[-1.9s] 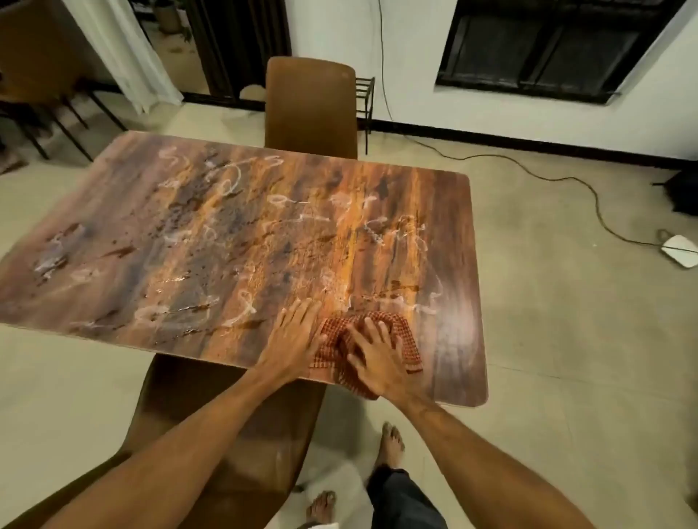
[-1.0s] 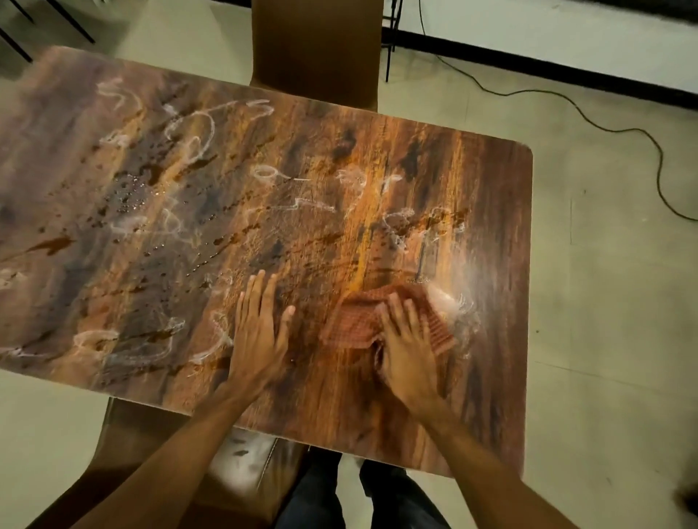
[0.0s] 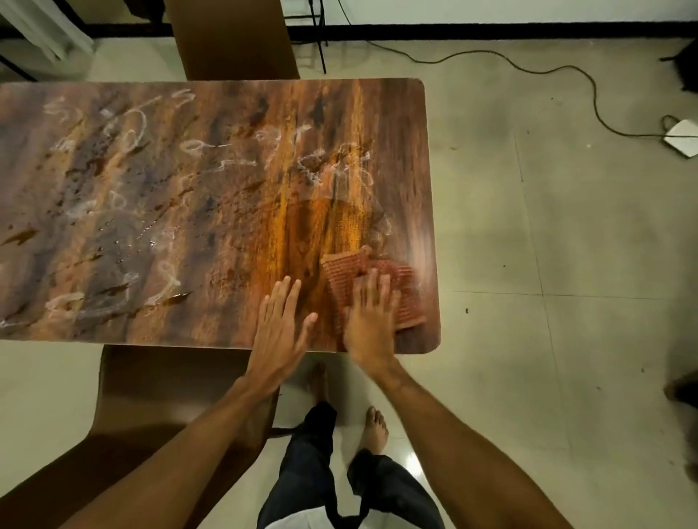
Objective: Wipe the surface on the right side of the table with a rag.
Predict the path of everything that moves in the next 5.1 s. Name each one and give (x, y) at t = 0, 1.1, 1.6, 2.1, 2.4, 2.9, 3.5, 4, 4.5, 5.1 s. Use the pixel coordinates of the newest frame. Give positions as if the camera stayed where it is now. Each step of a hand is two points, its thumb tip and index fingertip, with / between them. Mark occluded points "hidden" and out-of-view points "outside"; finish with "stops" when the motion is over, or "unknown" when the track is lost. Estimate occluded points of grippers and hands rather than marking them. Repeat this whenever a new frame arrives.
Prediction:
red checkered rag: (371, 291) (325, 315) (321, 265) (339, 233) (353, 196) (288, 173) (284, 125) (290, 121) (378, 108) (363, 97)
left hand: (312, 316)/(296, 283) (216, 325)/(201, 297) (237, 283)/(221, 258) (308, 233)/(292, 211) (302, 208)/(283, 189) (250, 171)/(234, 155) (242, 127)/(227, 115) (259, 117)/(245, 103) (324, 115)/(308, 101) (354, 97)/(334, 83)
right hand: (346, 307)/(363, 277) (314, 326)/(321, 296) (308, 273)/(318, 246) (322, 248)/(323, 224) (330, 209)/(338, 185) (274, 187)/(274, 167) (273, 134)/(279, 114) (279, 128)/(280, 111) (372, 113)/(374, 96) (353, 110)/(353, 87)

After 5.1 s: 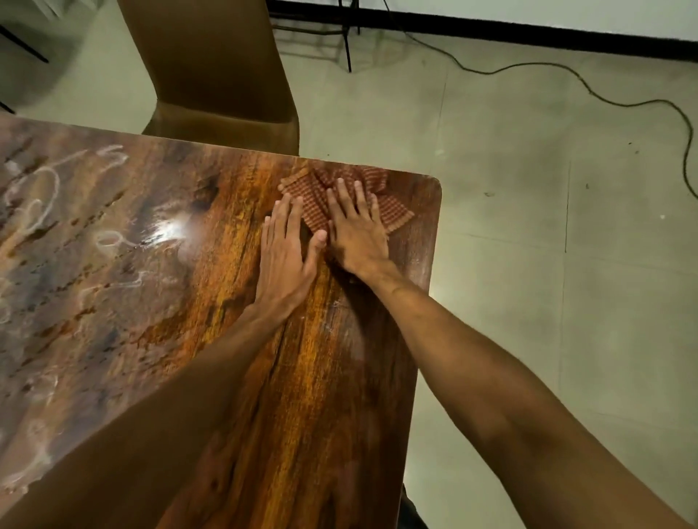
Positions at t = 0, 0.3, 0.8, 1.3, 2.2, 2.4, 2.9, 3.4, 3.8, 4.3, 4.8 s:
red checkered rag: (345, 206) (390, 194) (398, 240) (354, 297) (342, 342) (338, 295) (213, 197) (249, 171) (292, 186) (369, 233) (404, 212)
left hand: (319, 230)/(296, 197) (307, 225)/(284, 194) (327, 271)/(306, 236) (272, 318)/(258, 278) (236, 349)/(222, 306) (214, 316)/(203, 276) (155, 208)/(142, 180) (131, 189)/(116, 162) (170, 202)/(160, 171) (262, 237)/(255, 201) (316, 275)/(301, 234)
right hand: (326, 226)/(333, 188) (382, 200)/(394, 170) (386, 257)/(400, 224) (344, 308)/(361, 275) (312, 352)/(334, 316) (320, 302)/(342, 269) (191, 210)/(198, 181) (231, 171)/(256, 150) (277, 192)/(300, 169) (349, 243)/(365, 216) (401, 223)/(424, 198)

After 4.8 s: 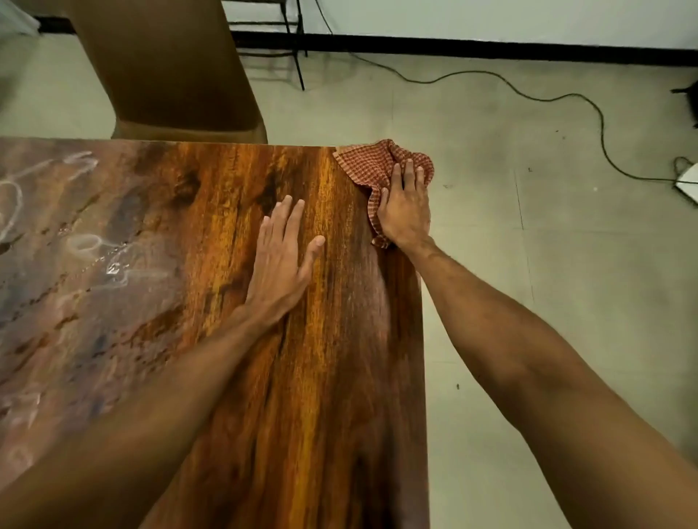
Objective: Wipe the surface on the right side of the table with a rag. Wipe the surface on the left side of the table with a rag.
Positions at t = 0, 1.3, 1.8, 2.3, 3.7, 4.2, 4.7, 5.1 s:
red checkered rag: (386, 180) (143, 280) (133, 307) (261, 468) (377, 313) (384, 486) outside outside
left hand: (317, 235)/(296, 201) (54, 336)/(33, 305) (35, 360)/(19, 325) (168, 473)/(149, 419) (321, 350)/(306, 305) outside/(321, 470) outside outside
right hand: (385, 189)/(402, 166) (131, 295)/(130, 260) (118, 328)/(124, 290) (225, 505)/(233, 447) (378, 336)/(393, 302) (382, 519)/(400, 469) outside outside

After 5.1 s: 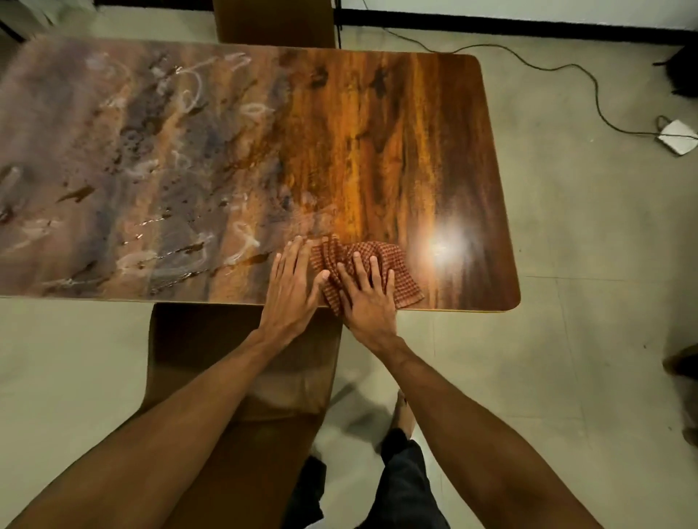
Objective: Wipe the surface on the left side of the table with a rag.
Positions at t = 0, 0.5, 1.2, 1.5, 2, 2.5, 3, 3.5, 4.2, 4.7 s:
red checkered rag: (363, 274) (308, 268) (289, 210) (259, 183) (184, 257) (262, 244) (258, 264) (281, 150) (253, 99) (269, 66)
left hand: (323, 271)/(306, 240) (257, 279)/(240, 249) (261, 218)/(239, 201) (207, 225)/(180, 213) (137, 271)/(114, 260) (145, 273)/(116, 261) (209, 238)/(185, 227) (233, 171)/(209, 160) (209, 114)/(184, 105) (216, 88)/(193, 78)
right hand: (343, 294)/(344, 264) (297, 282)/(299, 252) (275, 229)/(269, 206) (248, 202)/(245, 179) (173, 284)/(160, 261) (259, 259)/(257, 230) (251, 297)/(230, 276) (276, 161)/(270, 138) (246, 105)/(244, 84) (256, 72)/(262, 54)

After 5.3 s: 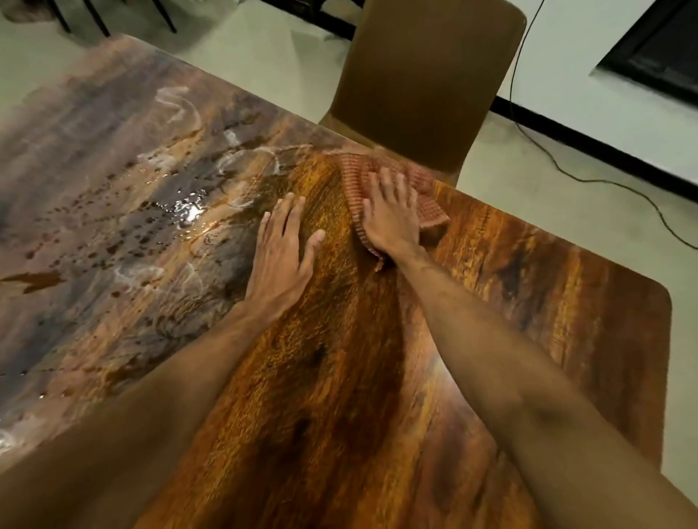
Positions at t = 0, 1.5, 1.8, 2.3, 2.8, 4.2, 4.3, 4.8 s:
red checkered rag: (388, 199) outside outside outside outside (84, 366) (53, 369) (158, 346)
left hand: (319, 231)/(299, 197) outside/(169, 495) outside outside outside outside outside (17, 295)/(67, 254)
right hand: (366, 200)/(377, 174) outside outside outside outside (52, 357)/(98, 328) (20, 362)/(62, 325) (145, 333)/(186, 313)

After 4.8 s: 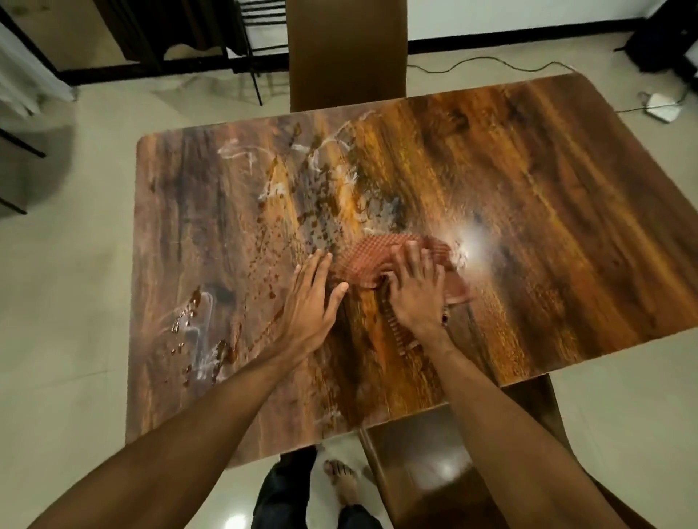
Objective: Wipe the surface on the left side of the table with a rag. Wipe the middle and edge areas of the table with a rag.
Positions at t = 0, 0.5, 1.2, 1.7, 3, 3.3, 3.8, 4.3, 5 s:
red checkered rag: (404, 275) (392, 212) (379, 172) (371, 122) (477, 207) (507, 250) (561, 317) (422, 334) (394, 286)
left hand: (341, 280)/(326, 253) (326, 205)/(319, 185) (336, 156)/(323, 137) (318, 122)/(307, 108) (414, 189)/(404, 169) (450, 226)/(439, 203) (468, 264)/(459, 236) (381, 270)/(382, 239) (333, 235)/(341, 211)
right hand: (392, 273)/(401, 246) (375, 211)/(389, 191) (361, 171)/(367, 150) (363, 117)/(369, 100) (464, 201)/(478, 187) (497, 244)/(511, 229) (542, 307)/(569, 300) (396, 321)/(419, 303) (375, 277)/(399, 262)

